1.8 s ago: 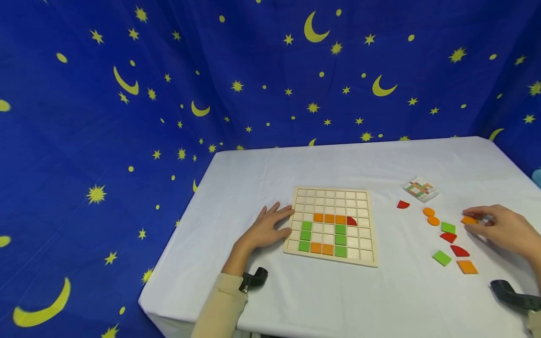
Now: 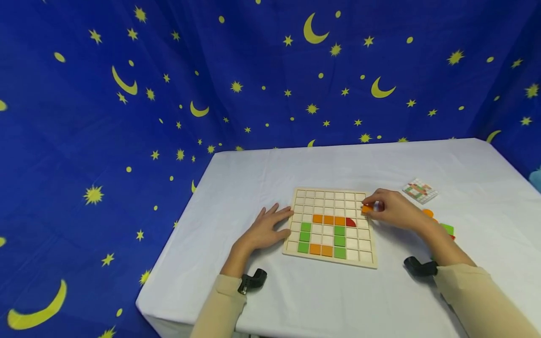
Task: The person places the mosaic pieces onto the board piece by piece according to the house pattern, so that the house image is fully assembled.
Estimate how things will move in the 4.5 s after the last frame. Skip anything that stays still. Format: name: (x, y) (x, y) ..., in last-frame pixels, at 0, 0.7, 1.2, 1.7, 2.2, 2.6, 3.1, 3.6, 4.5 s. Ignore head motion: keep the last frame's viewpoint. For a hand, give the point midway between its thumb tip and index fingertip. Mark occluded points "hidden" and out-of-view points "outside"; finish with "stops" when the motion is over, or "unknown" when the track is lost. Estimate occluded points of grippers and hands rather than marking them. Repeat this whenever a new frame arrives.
orange square tile: (367, 209) (337, 210) (318, 214) (308, 218) stops
right hand: (364, 210) (332, 210) (315, 214) (303, 218) (302, 219) (301, 218) (306, 218) (332, 210) (392, 199)

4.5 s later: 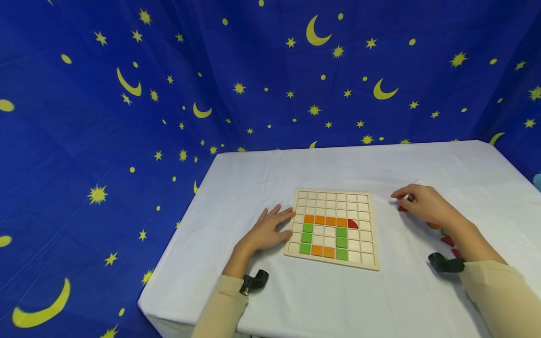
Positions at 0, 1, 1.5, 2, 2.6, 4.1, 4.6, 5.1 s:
red quarter-circle tile: (402, 208) (398, 210) (387, 212) (385, 212) (379, 212) (307, 214) (298, 216) (299, 217)
right hand: (394, 201) (400, 207) (387, 213) (381, 213) (377, 213) (303, 216) (294, 220) (295, 220)

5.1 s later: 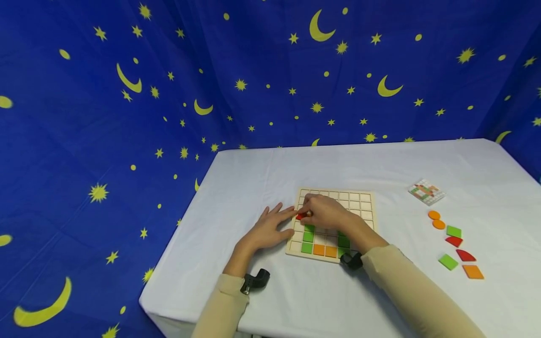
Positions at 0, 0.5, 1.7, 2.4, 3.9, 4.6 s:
green square tile: (454, 231) (454, 231) (454, 231) hidden (454, 229) (413, 214)
right hand: (297, 219) (296, 219) (351, 207) (407, 217) (451, 234) (411, 217)

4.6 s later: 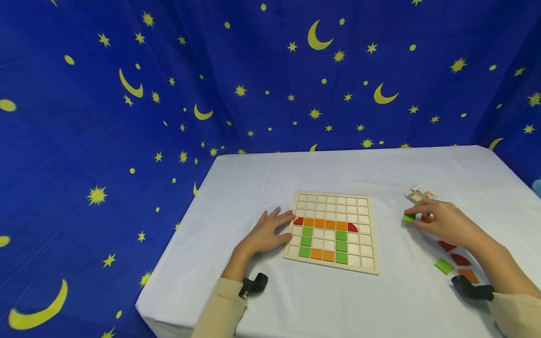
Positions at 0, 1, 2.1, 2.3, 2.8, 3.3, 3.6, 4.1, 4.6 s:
green square tile: (409, 218) (344, 214) (331, 215) stops
green square tile: (444, 267) (444, 267) (444, 267) (444, 267) (444, 267) (444, 267) (442, 266) (446, 267) (429, 251)
right hand: (407, 221) (340, 215) (330, 216) (340, 214) (384, 223) (418, 247) (433, 264) (442, 270) (420, 256)

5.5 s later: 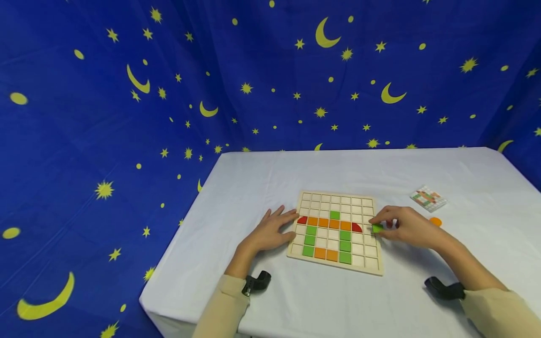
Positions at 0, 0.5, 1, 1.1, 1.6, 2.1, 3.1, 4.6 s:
green square tile: (377, 228) (353, 218) (333, 216) (330, 215) (323, 214) stops
right hand: (372, 230) (349, 218) (329, 217) (326, 217) (317, 216) (321, 215) (378, 217) (448, 249)

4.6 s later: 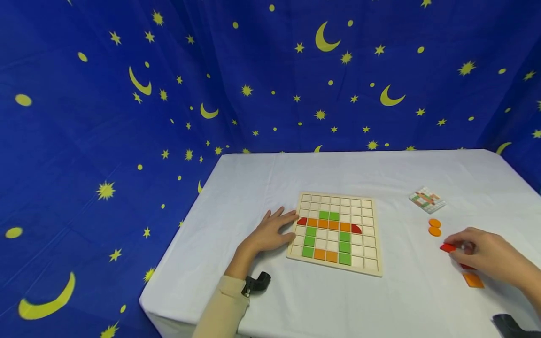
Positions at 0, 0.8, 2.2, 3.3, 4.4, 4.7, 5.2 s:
red quarter-circle tile: (447, 248) (394, 227) (334, 212) (313, 214) stops
right hand: (447, 251) (395, 229) (333, 213) (311, 216) (381, 224) (394, 231) (424, 241)

